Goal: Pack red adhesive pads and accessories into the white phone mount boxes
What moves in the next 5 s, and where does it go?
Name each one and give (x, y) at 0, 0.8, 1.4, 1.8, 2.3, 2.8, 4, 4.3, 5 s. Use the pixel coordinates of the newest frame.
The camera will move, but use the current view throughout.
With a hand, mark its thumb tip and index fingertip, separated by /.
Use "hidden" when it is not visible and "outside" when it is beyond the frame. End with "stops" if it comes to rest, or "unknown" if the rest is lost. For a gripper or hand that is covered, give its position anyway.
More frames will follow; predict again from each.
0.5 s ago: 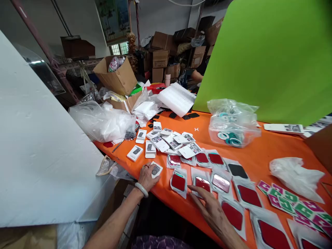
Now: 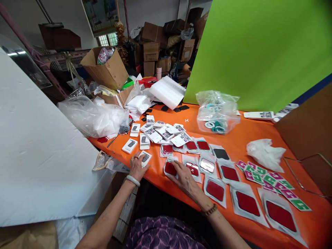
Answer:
white phone mount box: (130, 146) (130, 146) (131, 145) (132, 150) (144, 158) stops
white phone mount box: (181, 139) (181, 139) (181, 139) (181, 139) (181, 139) (181, 139) (183, 136) (171, 185) (158, 184)
red adhesive pad in pouch: (171, 169) (169, 176) (169, 176) (169, 176) (169, 171) (171, 173) (174, 173) stops
left hand: (148, 164)/(145, 155) (143, 169)/(141, 169) (134, 151)/(129, 144) (136, 154)/(131, 147) (148, 164)/(142, 153) (164, 172)/(162, 173) (166, 166)/(161, 160) (171, 183)/(176, 180) (151, 171)/(164, 180)
right hand: (169, 174)/(169, 163) (160, 154)/(159, 151) (147, 149)/(146, 146) (158, 158)/(156, 155) (165, 171)/(162, 164) (171, 180)/(167, 167) (189, 137)/(186, 139) (177, 171)/(179, 177) (178, 157)/(181, 161)

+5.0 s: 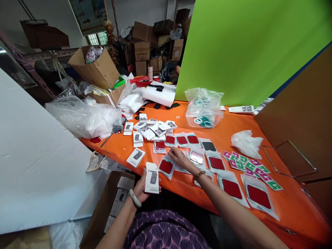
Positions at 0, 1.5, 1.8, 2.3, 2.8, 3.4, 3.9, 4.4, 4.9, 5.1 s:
white phone mount box: (152, 179) (168, 193) (167, 192) (175, 204) (171, 207) (171, 207) (172, 212) (171, 212) (170, 210) (153, 178)
red adhesive pad in pouch: (166, 166) (167, 175) (167, 178) hidden hidden hidden hidden hidden hidden hidden
left hand: (144, 167)/(157, 175) (160, 179)/(177, 194) (160, 184)/(175, 191) (174, 195)/(181, 200) (168, 191)/(164, 196) (171, 193)/(165, 182) (171, 198)/(168, 199) (170, 194)/(167, 196) (170, 200)/(167, 197) (152, 166)/(151, 165)
right hand: (169, 152)/(172, 155) (166, 177)/(164, 172) (168, 182)/(165, 171) (175, 195)/(178, 183) (174, 198)/(175, 199) (175, 195)/(181, 187) (175, 200)/(175, 202) (173, 193)/(173, 197) (172, 202)/(167, 197) (176, 165)/(173, 157)

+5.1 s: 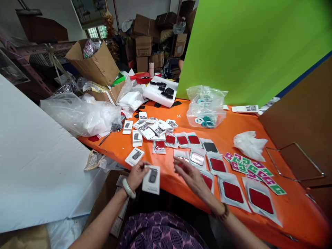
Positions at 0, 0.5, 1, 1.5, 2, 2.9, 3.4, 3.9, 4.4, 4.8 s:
white phone mount box: (151, 179) (136, 156) stops
white phone mount box: hidden (165, 127) (169, 162) (164, 188) (161, 191) (168, 201) (173, 215) (174, 209) (173, 214) (174, 213)
red adhesive pad in pouch: (181, 158) (181, 158) (181, 158) (183, 162) (183, 163) (172, 171) (172, 192) hidden hidden hidden
left hand: (151, 167)/(150, 165) (136, 148)/(137, 145) (167, 172)/(162, 160) (163, 179)/(168, 181) (162, 189)/(167, 180) (166, 195)/(178, 189) (170, 212)/(183, 207) (170, 200)/(165, 188) (169, 195)/(166, 201) (173, 195)/(168, 188)
right hand: (176, 166)/(173, 158) (162, 129)/(163, 128) (174, 146)/(174, 152) (183, 151)/(183, 153) (183, 153)/(185, 154) (174, 166)/(175, 160) (171, 194)/(173, 194) (175, 191)/(175, 193) (176, 198)/(179, 207) (177, 197)/(175, 191)

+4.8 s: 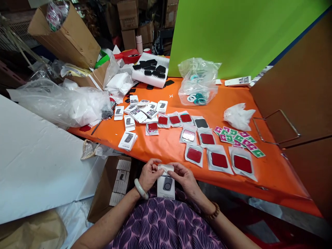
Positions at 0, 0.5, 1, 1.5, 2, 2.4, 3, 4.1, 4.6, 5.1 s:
white phone mount box: (166, 184) (166, 186) (164, 189) (164, 189) (165, 190) (134, 145) (127, 138) stops
white phone mount box: hidden hidden hidden hidden hidden (136, 116) (156, 117) (164, 172) stops
red adhesive pad in pouch: (194, 154) (194, 154) (194, 154) (194, 154) (194, 154) (194, 154) (194, 154) (194, 154) (193, 156) (188, 160)
left hand: (165, 170)/(161, 165) (163, 174)/(162, 174) (163, 175)/(160, 176) (162, 176)/(160, 178) (163, 184)/(161, 181) (133, 138)/(133, 136) (139, 134)/(141, 133) (162, 160)/(173, 165) (163, 164)/(173, 167) (162, 163)/(173, 169)
right hand: (168, 171)/(167, 166) (166, 174)/(166, 175) (162, 172)/(166, 177) (161, 173)/(166, 179) (164, 185)/(161, 178) (160, 131)/(160, 126) (155, 125)/(161, 114) (198, 145)/(200, 150) (195, 148)/(197, 152) (189, 149)/(193, 147)

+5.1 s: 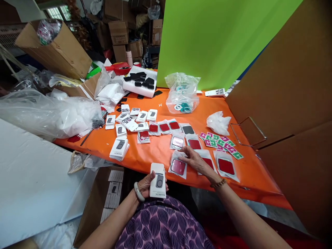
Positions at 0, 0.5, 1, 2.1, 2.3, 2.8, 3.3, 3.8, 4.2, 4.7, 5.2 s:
white phone mount box: (158, 181) (161, 189) (163, 193) (161, 191) (159, 191) (159, 195) (165, 194) (167, 195) (165, 195) (165, 196) (120, 146)
red adhesive pad in pouch: (178, 166) (164, 163) (164, 179) hidden hidden hidden hidden hidden hidden hidden hidden
left hand: (153, 172)/(165, 176) (153, 181)/(170, 180) (155, 191)/(174, 186) (158, 182)/(153, 175) (157, 182)/(150, 175) (155, 182)/(156, 184) (164, 184)/(161, 183) (164, 180)/(163, 181) (163, 182)/(162, 184) (163, 188)/(161, 185) (122, 136)/(121, 134)
right hand: (179, 156)/(182, 154) (169, 154)/(168, 150) (161, 171)/(158, 171) (164, 181)/(162, 176) (164, 184)/(167, 177) (159, 186)/(163, 189) (166, 183)/(164, 185) (167, 181)/(168, 185) (167, 184)/(162, 181) (164, 189)/(160, 182) (163, 172)/(162, 169)

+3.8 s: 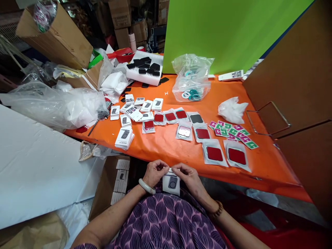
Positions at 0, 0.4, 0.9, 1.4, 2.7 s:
white phone mount box: (171, 182) (170, 182) (169, 182) (125, 136) (122, 135)
left hand: (169, 168)/(168, 169) (168, 170)/(167, 171) (167, 175)/(166, 172) (125, 125)/(125, 124) (120, 135)/(123, 138)
right hand: (172, 169)/(172, 172) (172, 172)/(167, 169) (169, 176)/(165, 170) (168, 161)/(167, 158) (118, 159)/(125, 139)

